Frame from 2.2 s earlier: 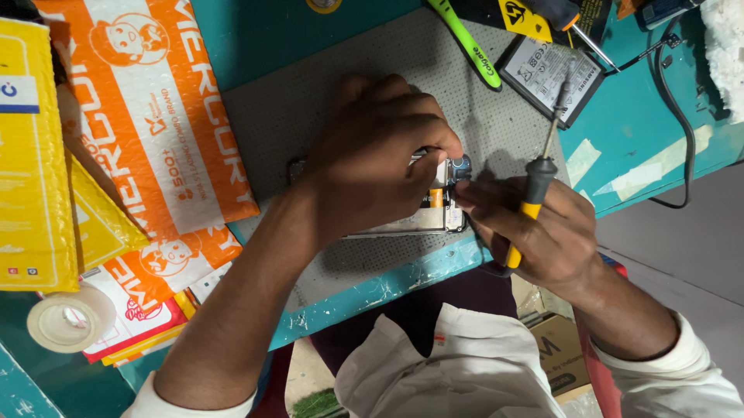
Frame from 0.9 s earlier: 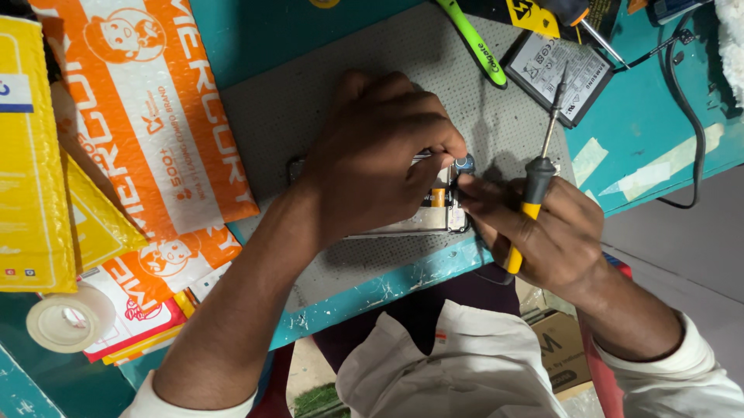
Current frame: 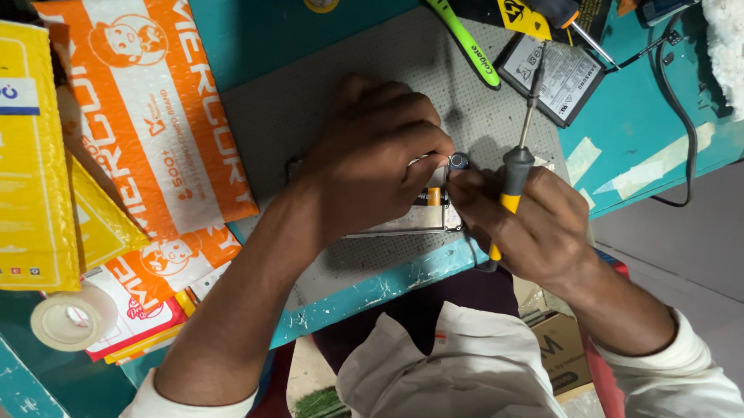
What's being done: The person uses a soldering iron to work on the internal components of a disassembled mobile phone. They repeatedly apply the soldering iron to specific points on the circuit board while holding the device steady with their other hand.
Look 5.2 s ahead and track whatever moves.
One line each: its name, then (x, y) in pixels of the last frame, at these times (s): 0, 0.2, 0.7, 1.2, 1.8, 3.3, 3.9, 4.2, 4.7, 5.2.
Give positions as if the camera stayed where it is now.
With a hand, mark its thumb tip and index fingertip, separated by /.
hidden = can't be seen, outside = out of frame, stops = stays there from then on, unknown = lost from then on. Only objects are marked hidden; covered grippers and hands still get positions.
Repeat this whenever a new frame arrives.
yellow and grey soldering iron: (515, 174) (545, 163) (559, 170) (553, 172) (559, 168) (519, 181) (551, 174) (538, 183) (542, 169) (550, 145)
left hand: (440, 162)/(439, 162) (444, 161)/(440, 161) (445, 165)/(441, 161) (440, 156)/(449, 156) (408, 176)/(428, 169) (412, 174)/(431, 170) (420, 186)/(432, 173) (411, 188)/(419, 185) (424, 187)/(425, 181) (426, 181)/(422, 182)
right hand: (461, 192)/(465, 193) (472, 184)/(481, 188) (470, 197)/(497, 203) (469, 199)/(493, 201) (471, 192)/(495, 191) (456, 214)/(470, 211) (457, 217)/(488, 210) (464, 208)/(475, 206) (458, 195)/(485, 204) (468, 188)/(493, 191)

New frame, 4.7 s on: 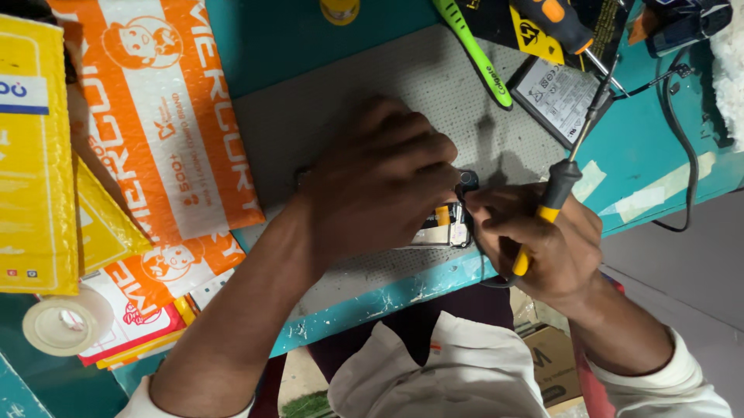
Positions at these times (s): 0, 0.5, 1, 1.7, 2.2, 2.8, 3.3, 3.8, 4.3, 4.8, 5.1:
yellow and grey soldering iron: (558, 187) (566, 164) (577, 164) (545, 214) (549, 212) (553, 206) (545, 209) (536, 214) (554, 200) (550, 183) (543, 174)
black flex cable with orange ends: (434, 218) (434, 218) (434, 218) (434, 223) (433, 222) (434, 223) (433, 224) (435, 230) (431, 247) (427, 243) (425, 243)
left hand: (437, 200)/(439, 195) (440, 194)/(436, 195) (453, 201)/(436, 194) (439, 202)/(439, 199) (440, 206)/(440, 201) (443, 205)/(440, 203) (452, 208)/(436, 197) (455, 206)/(439, 195) (449, 206)/(431, 203) (442, 215)/(434, 203) (447, 209)/(445, 200)
right hand: (470, 209)/(500, 220) (480, 202)/(507, 208) (481, 199)/(517, 204) (462, 226)/(483, 230) (464, 226)/(483, 224) (465, 221)/(486, 217) (464, 224)/(483, 222) (469, 218)/(486, 227) (468, 219)/(494, 217) (477, 215)/(493, 212) (472, 202)/(491, 208)

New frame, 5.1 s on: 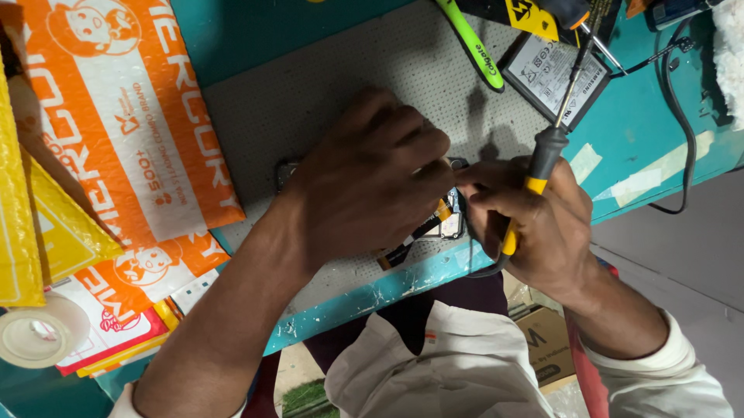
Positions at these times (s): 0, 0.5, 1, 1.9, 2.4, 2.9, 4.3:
yellow and grey soldering iron: (545, 156) (552, 148) (564, 142) (560, 145) (563, 157) (557, 159) (553, 159)
right hand: (467, 186)/(488, 194) (465, 185)/(489, 190) (467, 184)/(498, 191) (468, 186)/(499, 197) (464, 194)/(505, 199) (459, 199)/(502, 203) (459, 197)/(495, 206)

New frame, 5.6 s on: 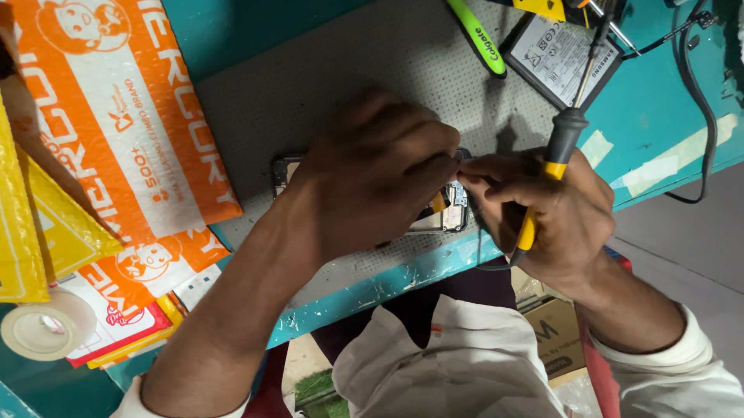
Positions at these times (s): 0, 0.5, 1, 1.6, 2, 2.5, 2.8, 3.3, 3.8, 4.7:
yellow and grey soldering iron: (564, 138) (570, 146) (549, 176) (550, 192) (543, 182) (544, 183) (547, 179) (599, 157) (624, 140) (618, 142)
left hand: (443, 183)/(443, 170) (436, 185)/(440, 170) (442, 189)/(448, 180) (433, 194)/(440, 182) (436, 193)/(451, 180) (431, 193)/(442, 184) (438, 195)/(440, 186) (429, 197)/(430, 182) (426, 185)/(416, 183) (423, 193)/(416, 186)
right hand: (457, 189)/(502, 187) (460, 204)/(506, 194) (462, 209)/(492, 207) (463, 219)/(489, 219) (463, 211)/(473, 202) (452, 213)/(475, 204) (459, 207)/(487, 202) (500, 214)/(531, 205) (580, 224)/(586, 193) (559, 222)/(571, 197)

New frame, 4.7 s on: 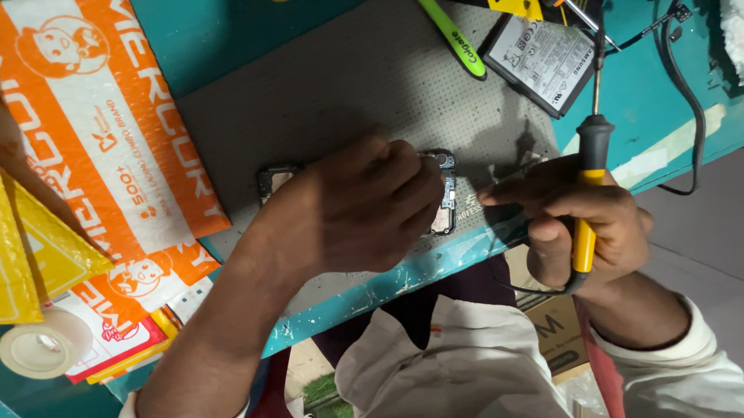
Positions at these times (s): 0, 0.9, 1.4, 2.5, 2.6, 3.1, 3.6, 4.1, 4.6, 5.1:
yellow and grey soldering iron: (594, 145) (524, 195) (523, 191) (586, 191) (585, 182) (512, 77) (411, 52) (401, 41) (400, 36) (397, 36)
left hand: (409, 200)/(400, 193) (424, 209)/(423, 195) (414, 208)/(418, 194) (404, 188)/(386, 194) (399, 196)/(391, 198) (408, 222)/(399, 196) (440, 206)/(425, 195) (438, 201)/(430, 184) (442, 189)/(432, 175) (444, 189)/(428, 178)
right hand: (540, 227)/(552, 201) (460, 222)/(471, 219) (466, 214)/(468, 200) (572, 287)/(550, 213) (619, 301)/(575, 191) (501, 130)/(532, 101) (441, 92)/(439, 59) (430, 83)/(431, 47) (430, 77)/(431, 40) (430, 77)/(431, 39)

